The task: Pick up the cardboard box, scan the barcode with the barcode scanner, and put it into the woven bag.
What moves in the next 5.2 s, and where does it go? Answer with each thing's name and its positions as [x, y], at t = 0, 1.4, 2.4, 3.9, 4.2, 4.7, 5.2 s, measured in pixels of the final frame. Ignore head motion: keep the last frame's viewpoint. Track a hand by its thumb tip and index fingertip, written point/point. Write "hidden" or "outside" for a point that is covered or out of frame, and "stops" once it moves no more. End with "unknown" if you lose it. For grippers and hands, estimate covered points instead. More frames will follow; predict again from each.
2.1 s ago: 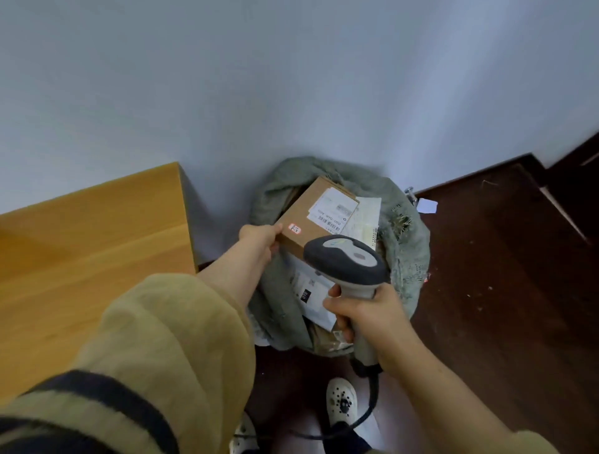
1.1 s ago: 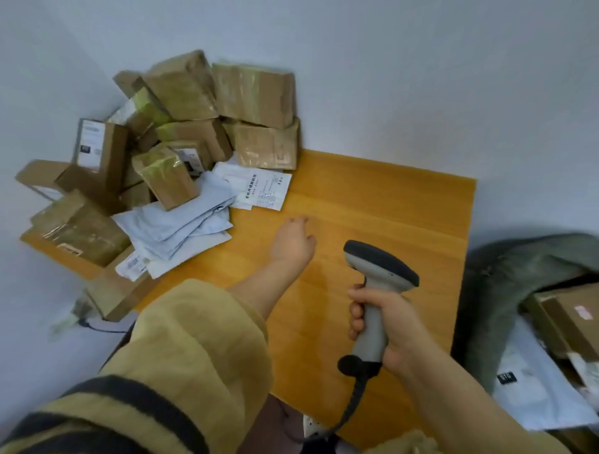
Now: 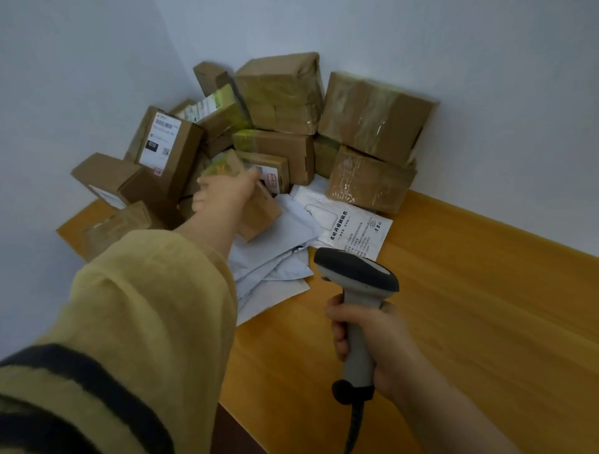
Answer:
gray and black barcode scanner: [359, 295] hidden hidden outside outside outside outside
small cardboard box with yellow tape: [241, 197] outside outside outside outside outside outside
left hand: [259, 169]/[197, 183] [561, 415]/[473, 375] [581, 396]/[485, 356] outside outside outside outside

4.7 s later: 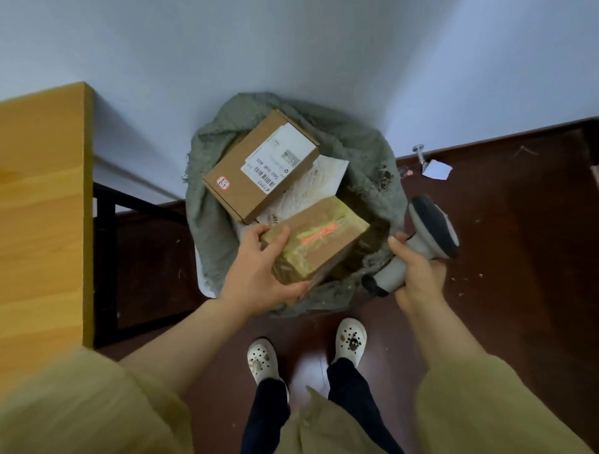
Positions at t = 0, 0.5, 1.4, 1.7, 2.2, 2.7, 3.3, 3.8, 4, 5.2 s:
gray and black barcode scanner: [418, 246] [409, 226] [419, 194] [555, 63] [441, 158] [426, 47] [353, 35] [342, 146] [360, 139] [386, 206]
flat cardboard box with white label and red sticker: [262, 166] [262, 166] [259, 166] [197, 126] [185, 175] [246, 99] [284, 107] [316, 174] [314, 179] [324, 191]
small cardboard box with yellow tape: [315, 242] [328, 223] [315, 217] [256, 189] [292, 238] [288, 197] [289, 203] [262, 227] [266, 230] [296, 252]
gray-green woven bag: [298, 204] [291, 204] [277, 204] [264, 181] [273, 214] [276, 183] [263, 184] [250, 198] [253, 200] [274, 208]
left hand: [309, 283]/[284, 229] [300, 270]/[288, 241] [159, 125]/[157, 144] outside/[52, 82] [116, 165]/[129, 182] outside outside [143, 83]/[141, 90] [130, 79]/[130, 93] [233, 217]/[247, 204]
right hand: [385, 241]/[394, 236] [373, 231]/[380, 214] [380, 186]/[395, 175] [466, 61]/outside [395, 153]/[413, 142] [360, 51]/[376, 23] [290, 57]/[314, 22] [301, 155]/[318, 133] [323, 144]/[343, 124] [356, 208]/[375, 198]

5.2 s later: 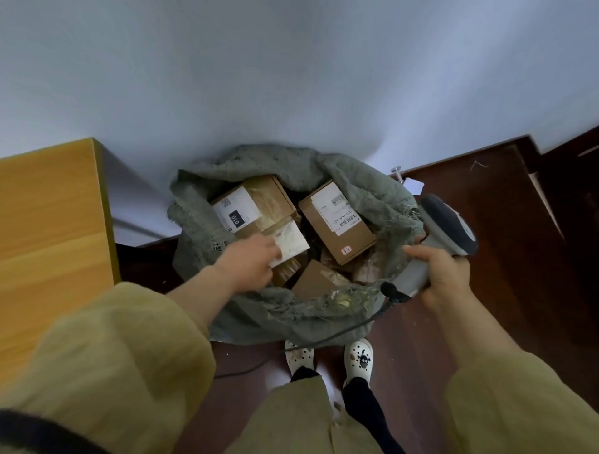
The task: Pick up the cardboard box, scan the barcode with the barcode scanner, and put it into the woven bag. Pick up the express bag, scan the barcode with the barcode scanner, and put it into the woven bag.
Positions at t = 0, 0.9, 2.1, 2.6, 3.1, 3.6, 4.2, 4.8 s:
gray and black barcode scanner: [433, 245] [438, 348] outside outside outside outside outside outside
gray-green woven bag: [295, 245] [299, 255] [270, 238] stops
left hand: [272, 265]/[281, 249] [239, 345]/[250, 310] outside outside outside outside outside outside
right hand: [403, 248]/[420, 238] [404, 352]/[406, 335] outside outside outside outside outside outside

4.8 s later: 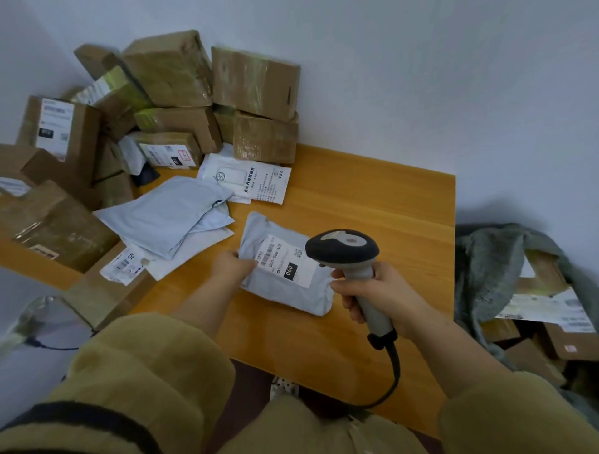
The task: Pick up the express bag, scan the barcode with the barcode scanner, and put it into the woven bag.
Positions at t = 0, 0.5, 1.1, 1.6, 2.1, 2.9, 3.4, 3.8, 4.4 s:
gray and black barcode scanner: [353, 270] [379, 269] [404, 281] [476, 297] outside [453, 280] [286, 228] [269, 233] [343, 255]
gray express bag with black-marked label: [286, 264] [281, 206] [288, 197] [363, 229] [505, 301] [560, 352] stops
gray express bag with handwritten label: [164, 213] [164, 213] [164, 213] [164, 213] [164, 213] [164, 213] [161, 207] [159, 208] [269, 249]
left hand: [255, 262]/[245, 261] [262, 188]/[256, 187] [276, 178]/[268, 175] [370, 219]/[363, 215] [553, 320]/[543, 310] [367, 240]/[354, 227] [191, 224]/[183, 210] [178, 215]/[184, 222] [236, 242]/[243, 239]
right hand: [330, 284]/[333, 279] [349, 293]/[356, 286] [376, 304]/[386, 303] [438, 313]/[442, 306] outside [420, 290]/[422, 290] [261, 246]/[264, 245] [245, 249]/[249, 248] [315, 272]/[318, 271]

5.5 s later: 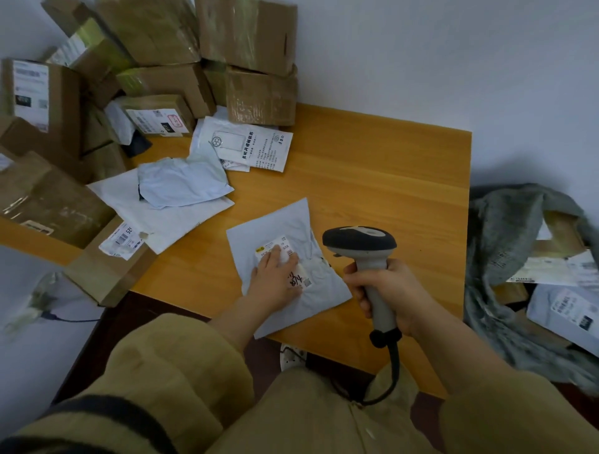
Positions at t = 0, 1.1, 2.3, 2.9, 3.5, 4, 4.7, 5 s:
gray and black barcode scanner: [367, 263] [403, 252] [424, 241] [482, 253] outside outside [310, 224] [253, 208]
gray express bag with handwritten label: [285, 267] [300, 187] [314, 165] [359, 181] [558, 285] [578, 311] stops
small crumpled gray express bag: [183, 181] [183, 181] [183, 181] [183, 181] [183, 181] [183, 181] [183, 181] [173, 172]
left hand: [300, 286]/[291, 251] [276, 199]/[275, 192] [297, 176]/[296, 169] [360, 187]/[363, 182] outside [557, 272]/[549, 249] [224, 212]/[221, 196] [192, 205]/[182, 182]
right hand: [343, 280]/[346, 280] [364, 271]/[373, 271] [384, 257]/[397, 262] [444, 259]/[442, 255] outside outside [280, 244]/[283, 243] [227, 226]/[231, 224]

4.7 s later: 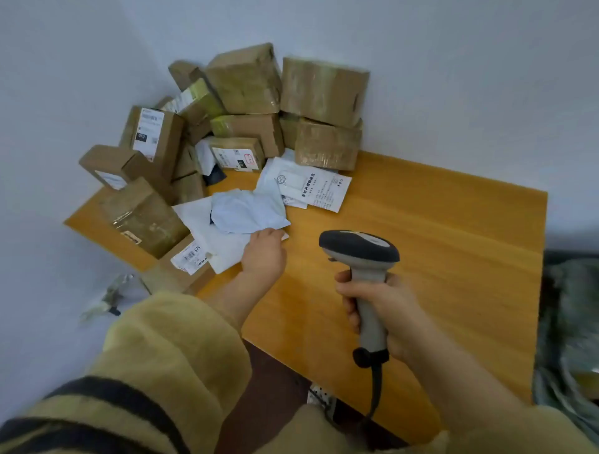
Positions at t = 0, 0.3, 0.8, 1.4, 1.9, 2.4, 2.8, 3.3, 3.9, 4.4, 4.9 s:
gray and black barcode scanner: [365, 271] [311, 247] [343, 243] [440, 283] [483, 318] [482, 332] [496, 309] [518, 316] [538, 322] [543, 322] [585, 333]
small crumpled gray express bag: [248, 211] [246, 206] [262, 174] [339, 243] [356, 293] [353, 290] [392, 217] [404, 218] [413, 218] [415, 220] [445, 239]
left hand: [281, 245]/[280, 230] [253, 234]/[247, 212] [244, 179]/[252, 170] [328, 217]/[315, 219] [342, 285]/[354, 257] [367, 267]/[360, 255] [370, 222]/[372, 211] [382, 221]/[380, 211] [392, 218]/[393, 208] [394, 221]/[394, 210] [430, 232]/[430, 229]
right hand: [333, 287]/[336, 286] [285, 261]/[289, 259] [316, 256]/[318, 255] [403, 296]/[404, 295] [444, 325]/[446, 326] [441, 335]/[442, 334] [450, 318]/[453, 305] [471, 329]/[483, 332] [487, 329]/[502, 337] [492, 331]/[506, 339] [530, 338]/[540, 349]

